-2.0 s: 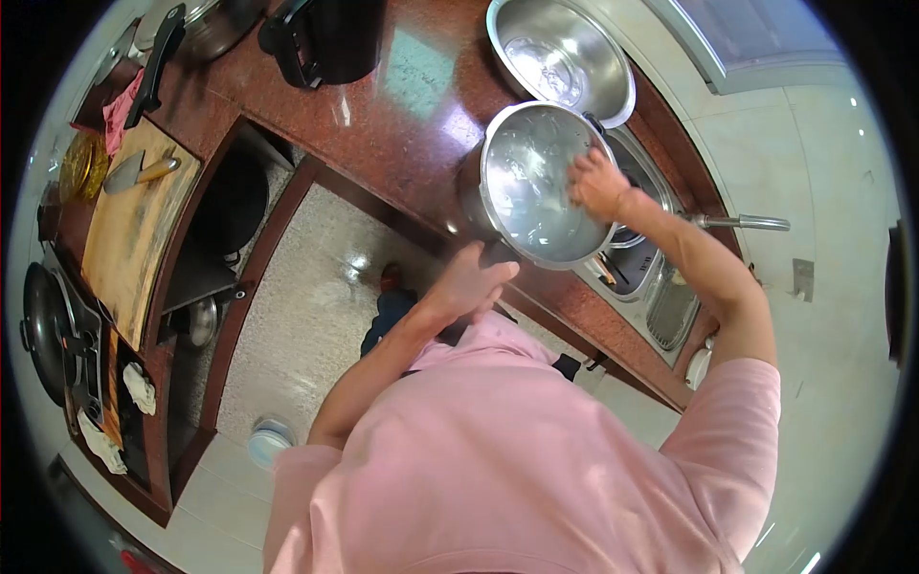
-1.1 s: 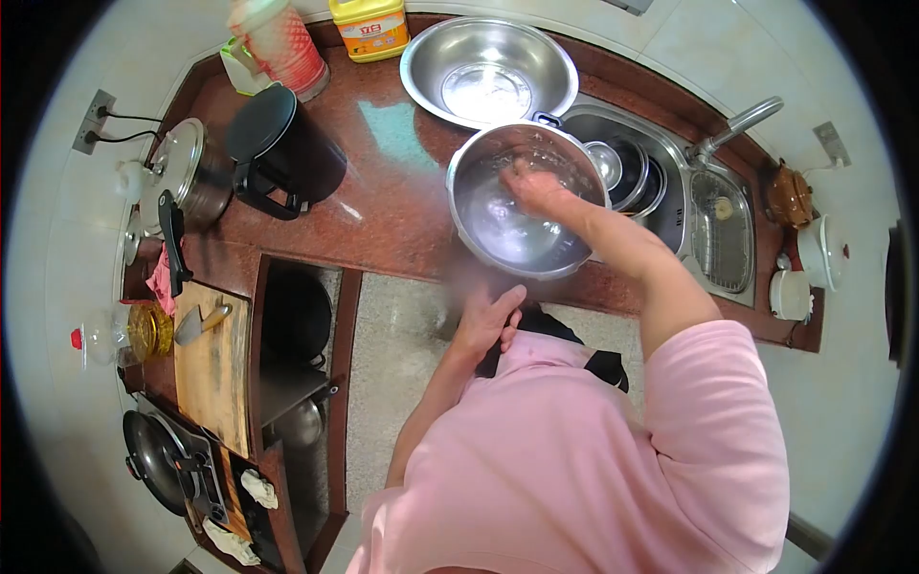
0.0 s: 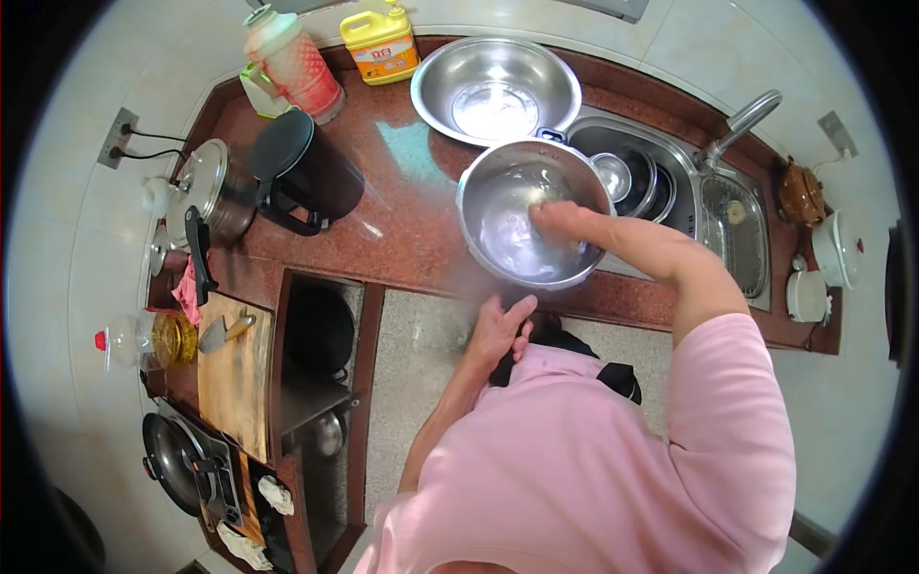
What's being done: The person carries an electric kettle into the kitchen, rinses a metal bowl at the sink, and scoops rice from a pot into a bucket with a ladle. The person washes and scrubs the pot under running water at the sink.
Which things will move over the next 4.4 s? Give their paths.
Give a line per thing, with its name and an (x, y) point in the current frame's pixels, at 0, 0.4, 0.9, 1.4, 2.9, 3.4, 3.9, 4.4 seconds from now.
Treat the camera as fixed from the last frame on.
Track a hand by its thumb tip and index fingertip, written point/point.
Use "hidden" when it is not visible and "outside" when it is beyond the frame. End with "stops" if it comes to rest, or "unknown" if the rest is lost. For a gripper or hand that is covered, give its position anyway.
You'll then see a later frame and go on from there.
steel pressure cooker pot with black handle: (534, 215) (536, 219) (534, 222) (530, 222) (525, 236) (525, 232) (530, 237) (533, 232)
brown scouring pad: (537, 210) (514, 195) (482, 175) hidden (553, 224) hidden hidden hidden
left hand: (533, 299)/(523, 303) (537, 302)/(526, 313) (541, 308)/(531, 314) (537, 308)/(530, 313) stops
right hand: (546, 234)/(543, 218) (486, 266)/(478, 256) (497, 150)/(517, 159) (501, 275)/(506, 271) (552, 228)/(547, 221) (485, 237)/(484, 244) (520, 249)/(507, 251) (543, 282)/(527, 276)

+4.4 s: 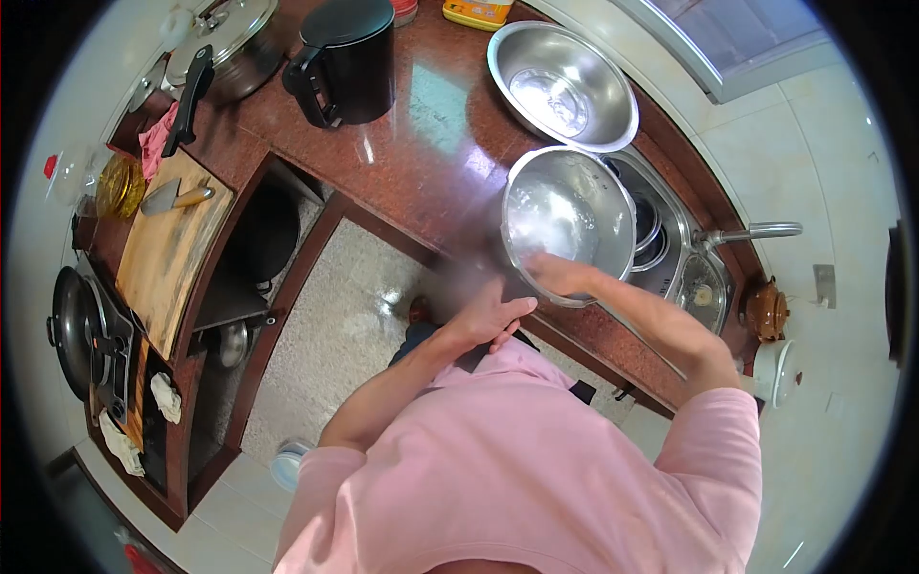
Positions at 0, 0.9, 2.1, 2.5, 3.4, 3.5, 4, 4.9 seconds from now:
steel pressure cooker pot with black handle: (564, 227) (570, 229) (599, 234) (660, 248) (670, 227) (661, 222) (706, 226) (713, 245)
brown scouring pad: hidden hidden (646, 252) (642, 279) (594, 268) (601, 270) hidden hidden
left hand: (538, 303)/(523, 295) (539, 306)/(524, 305) (562, 313)/(546, 324) (636, 323)/(634, 315) (650, 296)/(644, 271) (638, 291)/(634, 263) (684, 286)/(681, 282) (691, 291)/(691, 289)
right hand: (532, 275)/(517, 263) (517, 263)/(514, 249) (663, 237)/(648, 228) (657, 263)/(649, 257) (607, 252)/(606, 249) (614, 254)/(612, 251) (666, 262)/(673, 251) (709, 265)/(713, 261)

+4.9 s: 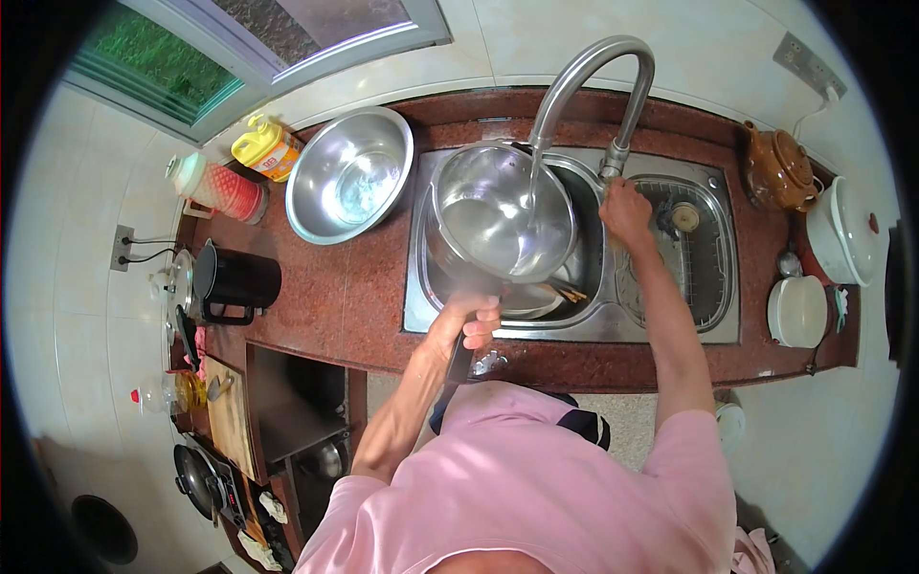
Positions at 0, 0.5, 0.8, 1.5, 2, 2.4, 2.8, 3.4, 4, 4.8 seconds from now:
steel pressure cooker pot with black handle: (501, 215) (497, 226) (503, 225) (495, 224) (510, 225) (502, 227) (503, 231) (507, 224) (495, 232) (494, 234)
brown scouring pad: hidden hidden (513, 163) hidden hidden hidden (481, 191) hidden hidden hidden
left hand: (492, 301)/(504, 293) (491, 331)/(490, 317) (495, 330)/(489, 330) (487, 333)/(489, 319) (495, 325)/(502, 313) (492, 321)/(492, 315) (493, 333)/(489, 326) (496, 322)/(487, 318) (486, 332)/(480, 329) (479, 332)/(476, 328)
right hand: (611, 200)/(619, 188) (494, 283)/(485, 274) (517, 213)/(515, 209) (516, 278)/(500, 274) (442, 269)/(437, 259) (488, 279)/(486, 275) (485, 176)/(471, 179) (475, 198)/(463, 201) (490, 297)/(494, 301) (446, 269)/(435, 267)

